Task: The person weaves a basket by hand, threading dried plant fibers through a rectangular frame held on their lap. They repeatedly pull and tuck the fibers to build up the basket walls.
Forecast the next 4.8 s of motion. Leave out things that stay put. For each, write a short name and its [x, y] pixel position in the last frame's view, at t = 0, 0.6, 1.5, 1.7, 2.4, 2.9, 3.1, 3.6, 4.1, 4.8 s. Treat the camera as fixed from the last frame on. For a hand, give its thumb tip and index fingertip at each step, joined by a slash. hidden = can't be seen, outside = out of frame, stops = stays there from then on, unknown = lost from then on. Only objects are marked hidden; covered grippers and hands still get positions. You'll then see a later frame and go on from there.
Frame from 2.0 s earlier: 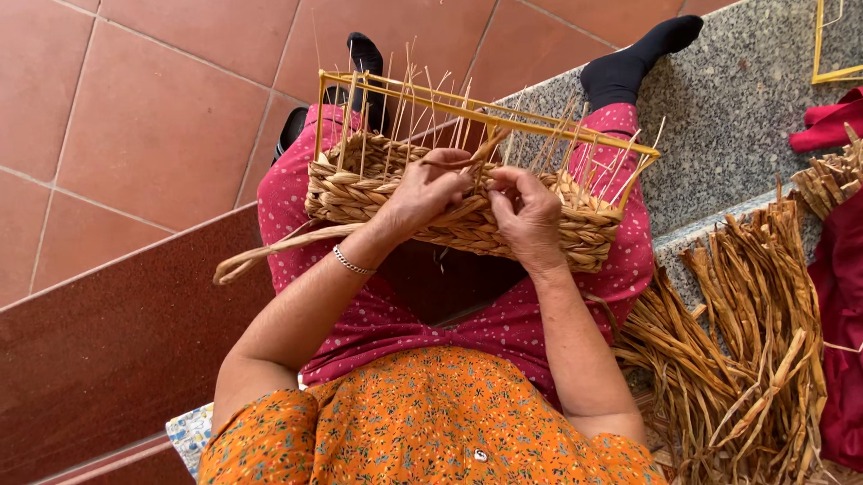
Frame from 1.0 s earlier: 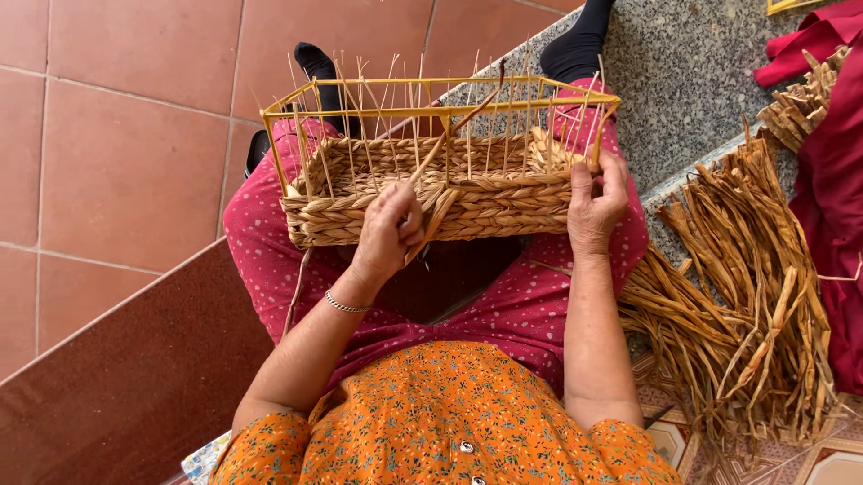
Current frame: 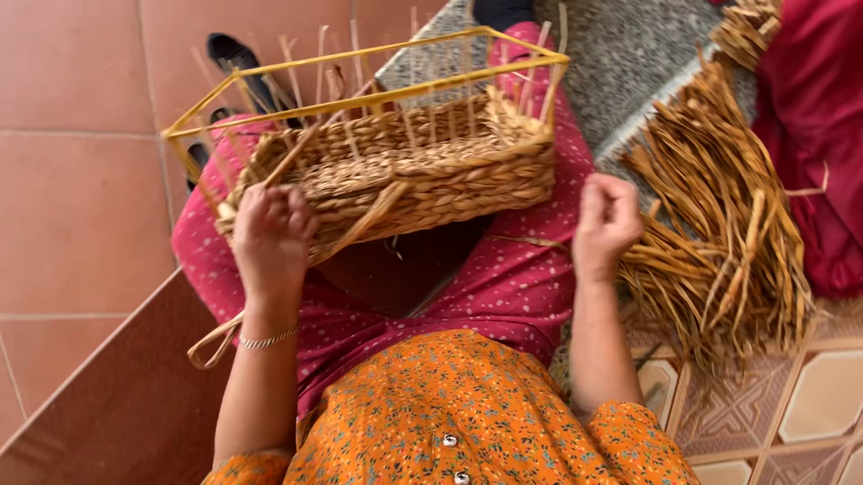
woven basket with yellow frame: [384, 151] [383, 152] [401, 141] [398, 138] [401, 140] [403, 134] [406, 131] [405, 137] [410, 132] [397, 135]
dried fiber strand: hidden hidden hidden [216, 258] [293, 228] [187, 188] [242, 239] [383, 271] [298, 201] [201, 198]
left hand: [270, 188]/[275, 191] [227, 217]/[252, 229] unknown
right hand: [583, 186]/[587, 182] [622, 193]/[624, 190] [401, 185]/[392, 184] [407, 195]/[397, 192] [397, 161]/[391, 157] [397, 155]/[395, 147] [398, 150]/[395, 144] [383, 151]/[385, 152] [388, 142]/[397, 141] [369, 167]/[364, 154]

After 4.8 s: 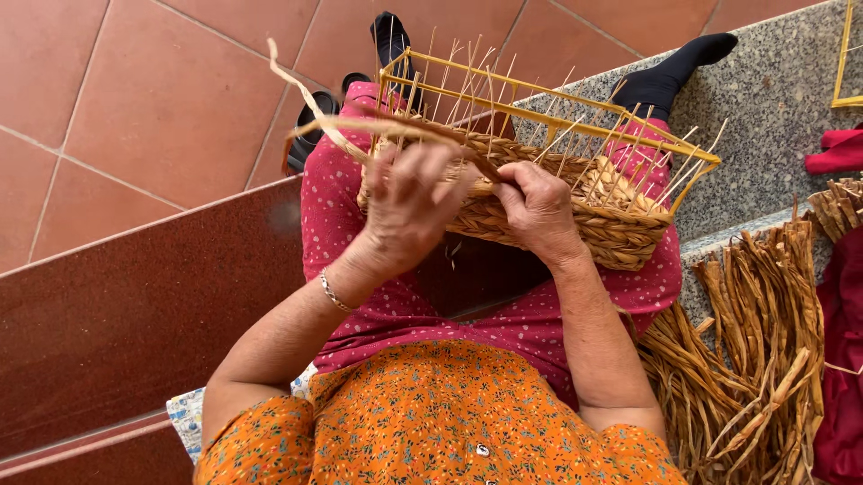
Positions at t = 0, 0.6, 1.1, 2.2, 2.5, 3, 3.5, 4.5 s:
dried fiber strand: [344, 141] [349, 184] [341, 175] hidden hidden hidden hidden hidden
left hand: [446, 184]/[458, 171] [452, 165]/[471, 175] [418, 180]/[415, 178] [443, 191]/[454, 180] [464, 148]/[463, 148] [453, 228]/[444, 198] [381, 223]/[376, 211] [443, 151]/[443, 138]
right hand: [495, 184]/[497, 171] [496, 176]/[496, 163] [485, 182]/[489, 181] [483, 184]/[478, 177] [484, 185]/[481, 182] [466, 191]/[465, 186] [467, 169]/[466, 154] [454, 186]/[447, 178]

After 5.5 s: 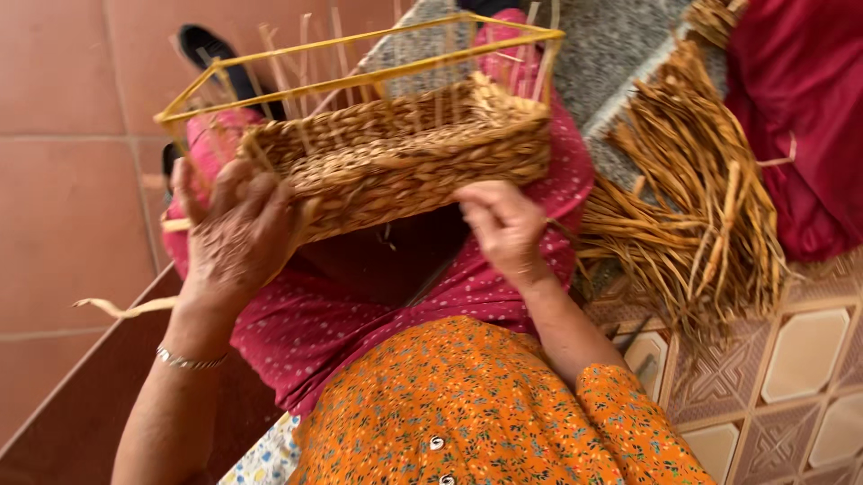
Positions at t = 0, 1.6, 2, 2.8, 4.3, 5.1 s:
woven basket with yellow frame: [378, 137] [353, 144] [344, 130] [354, 129] [366, 119] [353, 128]
dried fiber strand: hidden hidden [169, 219] [187, 222] hidden hidden
right hand: [475, 199]/[471, 191] [293, 196]/[282, 183] [305, 205]/[298, 202] [295, 184]/[274, 175] [284, 166]/[277, 142] [276, 184]/[270, 180]

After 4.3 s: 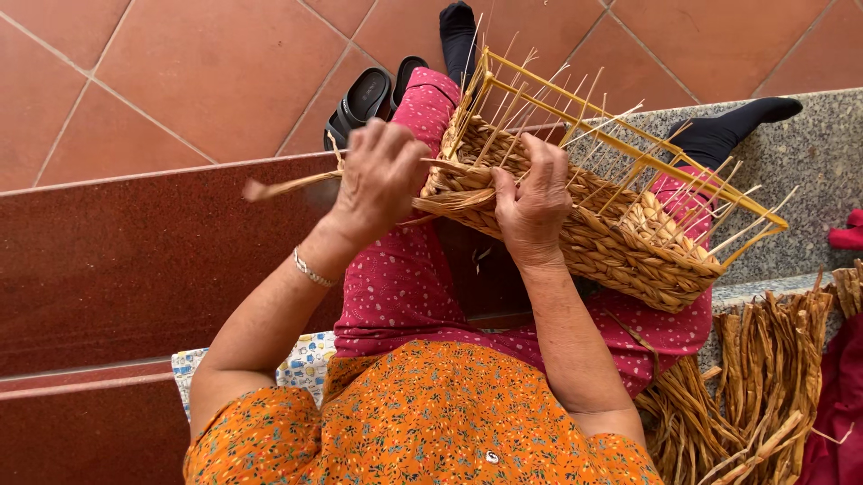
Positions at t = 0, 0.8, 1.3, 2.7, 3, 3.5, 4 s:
woven basket with yellow frame: [593, 191] [587, 192] [586, 191] [576, 194] [578, 200] [572, 192] [575, 192]
left hand: [434, 175]/[422, 165] [469, 179]/[472, 160] [442, 147]/[458, 164] [429, 144]/[434, 130] [449, 152]/[468, 134] [434, 123]/[428, 131] [353, 110]/[350, 107]
right hand: [497, 168]/[513, 151] [486, 177]/[484, 171] [484, 171]/[484, 162] [463, 159]/[465, 153] [465, 156]/[470, 143] [459, 170]/[461, 154] [460, 168]/[462, 155]

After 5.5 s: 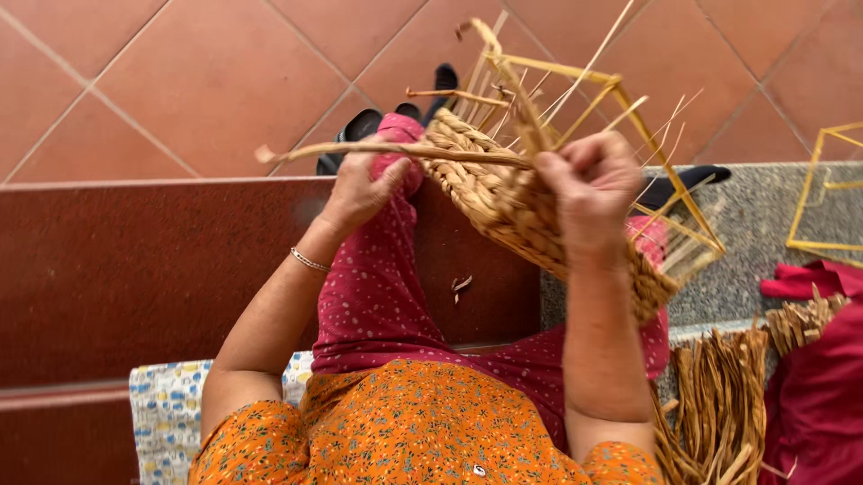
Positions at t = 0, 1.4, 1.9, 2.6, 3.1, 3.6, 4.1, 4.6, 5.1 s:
woven basket with yellow frame: [566, 189] [604, 225] [618, 233] [606, 228] [628, 236] [610, 230] [610, 231] [606, 234] [622, 238]
left hand: [406, 164]/[394, 136] [647, 292]/[645, 283] [648, 312]/[652, 316] [657, 308]/[653, 295] [666, 338]/[732, 326] [636, 297]/[698, 304] [664, 297]/[670, 277] [552, 306]/[553, 295] [599, 357]/[620, 354]
right hand: [548, 159]/[574, 165] [696, 308]/[706, 298] [685, 293]/[699, 285] [698, 303]/[706, 303] [683, 305]/[686, 297] [679, 294]/[680, 300] [679, 295]/[684, 293] [673, 290]/[701, 283] [676, 294]/[678, 285]

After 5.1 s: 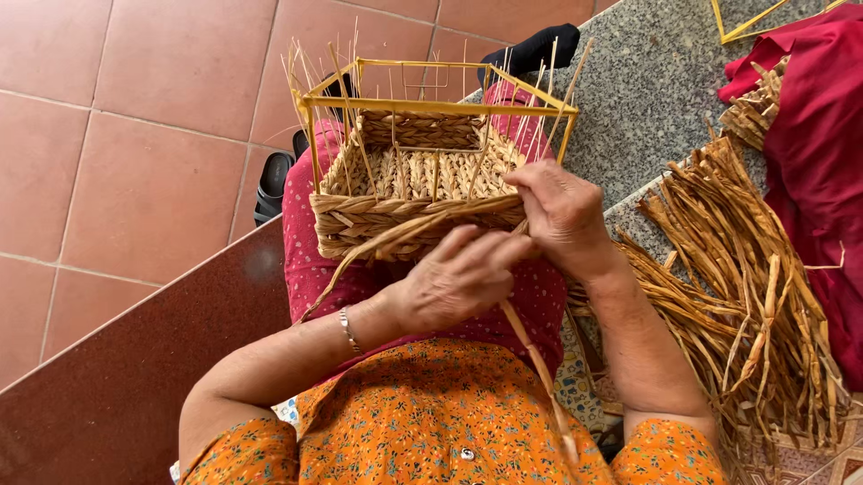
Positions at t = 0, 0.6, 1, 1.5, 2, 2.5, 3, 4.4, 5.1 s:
woven basket with yellow frame: [434, 164] [433, 164] [439, 164] [446, 155] [458, 147] [471, 158] [433, 160] [434, 157] [426, 162]
dried fiber strand: hidden hidden hidden hidden [604, 242] [488, 266] [148, 274] [355, 196] [330, 218]
left hand: [490, 279]/[503, 267] [512, 176]/[499, 175] [485, 250]/[494, 238] [428, 200]/[430, 192] [428, 195]/[431, 179] [455, 245]/[473, 230] [168, 161]/[146, 143] [450, 255]/[442, 237] [461, 193]/[461, 157]
right hand: [520, 183]/[510, 175] [528, 196]/[525, 184] [507, 193]/[504, 188] [645, 194]/[642, 190] [613, 246]/[614, 246] [518, 286]/[530, 273] [504, 193]/[509, 190] [492, 183]/[485, 174] [497, 200]/[494, 189]

